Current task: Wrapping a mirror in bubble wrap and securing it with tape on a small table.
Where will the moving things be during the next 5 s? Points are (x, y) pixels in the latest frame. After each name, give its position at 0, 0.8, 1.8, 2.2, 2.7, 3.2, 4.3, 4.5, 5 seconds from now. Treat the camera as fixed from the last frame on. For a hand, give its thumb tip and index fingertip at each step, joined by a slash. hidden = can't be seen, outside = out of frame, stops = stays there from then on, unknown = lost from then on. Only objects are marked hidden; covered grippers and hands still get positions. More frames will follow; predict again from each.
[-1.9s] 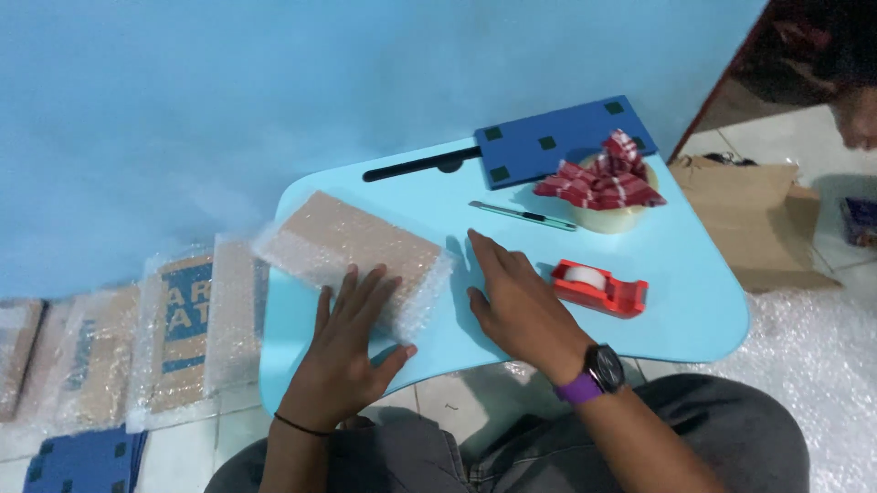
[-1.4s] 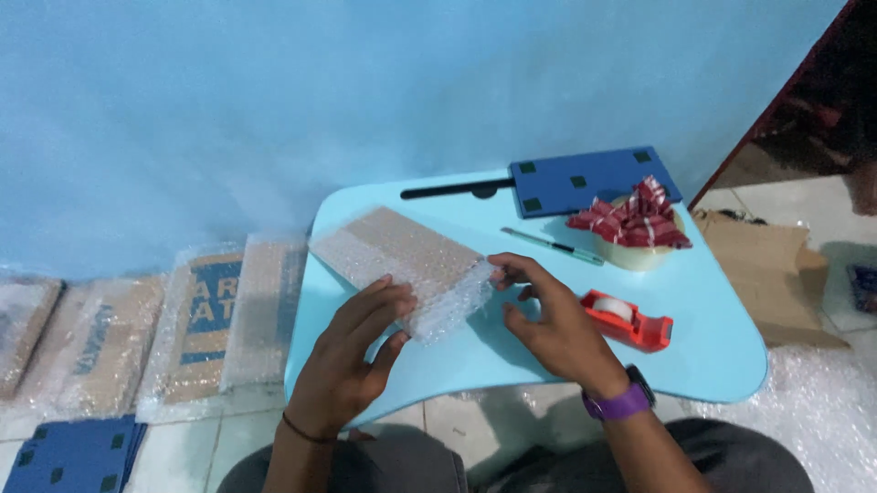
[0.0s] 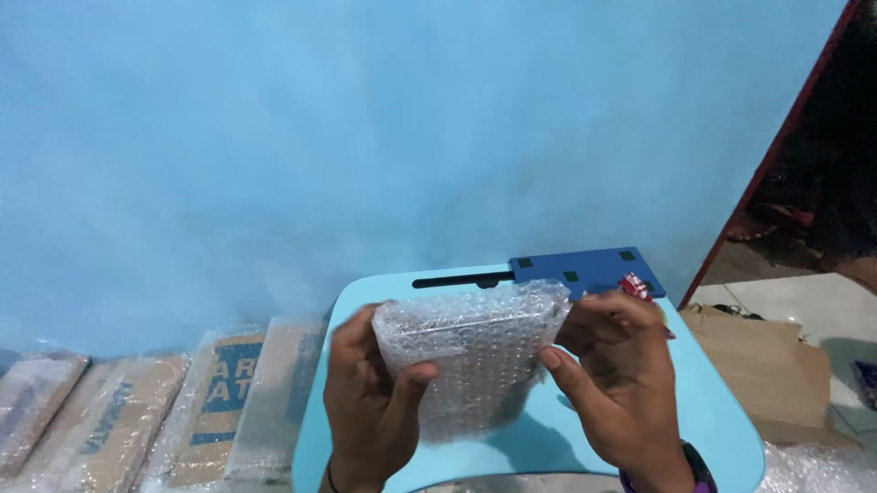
bubble-wrapped mirror package: (469, 356) (492, 365) (498, 374) (488, 373) (466, 340) (448, 309) (453, 390) (461, 386) (451, 393)
left hand: (426, 365)/(385, 316) (451, 379)/(437, 354) (458, 351)/(471, 348) (446, 366)/(474, 350) (453, 300)/(446, 289) (438, 284)/(401, 244) (419, 391)/(390, 355) (430, 389)/(403, 366) (423, 403)/(398, 360)
right hand: (551, 358)/(585, 306) (551, 376)/(551, 343) (542, 359)/(533, 348) (533, 352)/(515, 348) (518, 276)/(503, 269) (500, 250)/(502, 203) (568, 370)/(562, 332) (628, 422)/(643, 371) (621, 420)/(620, 376)

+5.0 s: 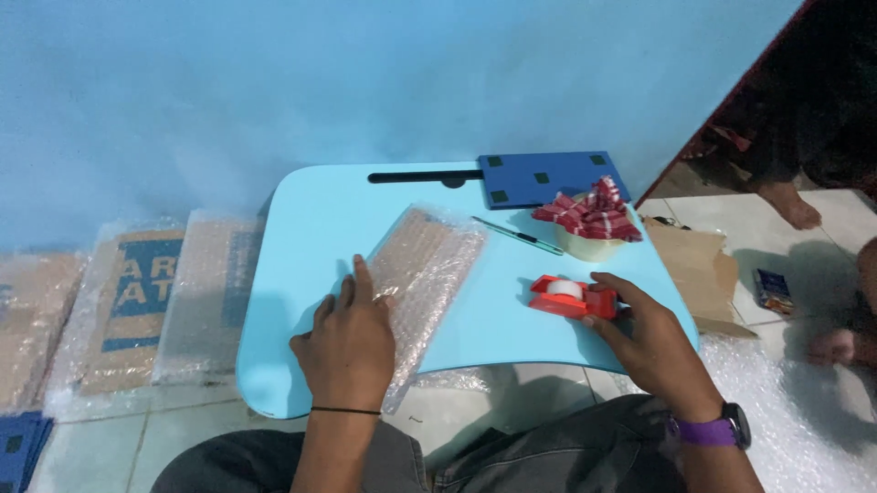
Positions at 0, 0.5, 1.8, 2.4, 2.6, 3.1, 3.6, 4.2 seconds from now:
bubble-wrapped mirror package: (415, 294) (401, 299) (401, 299) (399, 311) stops
red tape dispenser: (571, 299) (587, 311) (576, 279) (552, 277) stops
left hand: (386, 304)/(356, 259) (589, 334)/(589, 269) (592, 345)/(584, 248) (359, 294)/(349, 287) (344, 295)/(346, 285) (343, 313)/(338, 301) (349, 311)/(341, 300) (348, 318)/(341, 301)
right hand: (589, 317)/(590, 277) (591, 301)/(582, 300) (639, 257)/(640, 270) (382, 255)/(377, 263) (354, 256)/(355, 265) (347, 275)/(346, 287) (342, 290)/(346, 302) (344, 291)/(341, 273)

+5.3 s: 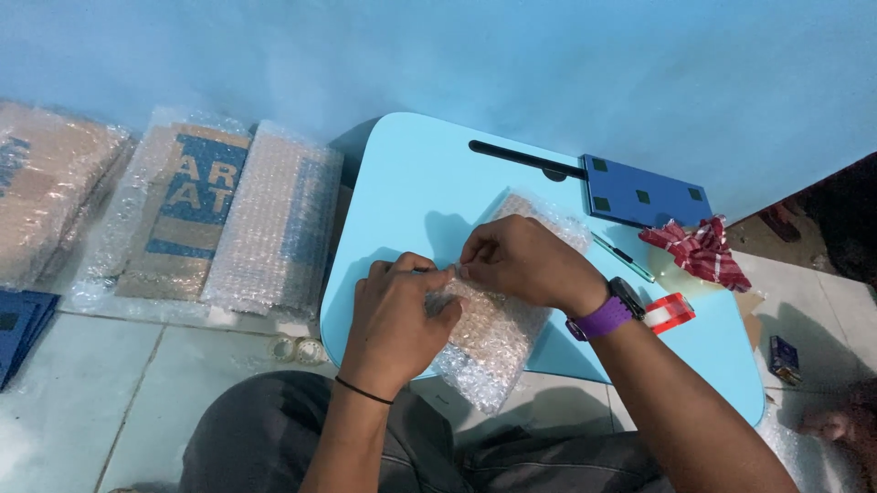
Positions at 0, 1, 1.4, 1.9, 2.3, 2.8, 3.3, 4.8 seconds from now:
bubble-wrapped mirror package: (499, 304) (505, 306) (516, 299) (518, 307) (533, 304) (631, 398) (637, 325) (537, 288)
left hand: (455, 299)/(448, 278) (459, 305)/(451, 286) (455, 308)/(451, 292) (385, 279)/(390, 235) (475, 323)/(468, 269) (547, 382)/(583, 318) (598, 375)/(556, 292) (408, 258)/(383, 206)
right hand: (465, 270)/(463, 269) (471, 260)/(475, 252) (473, 302)/(462, 256) (563, 343)/(533, 279) (504, 408)/(499, 368) (670, 429)/(687, 379) (650, 398)/(646, 328) (670, 350)/(667, 316)

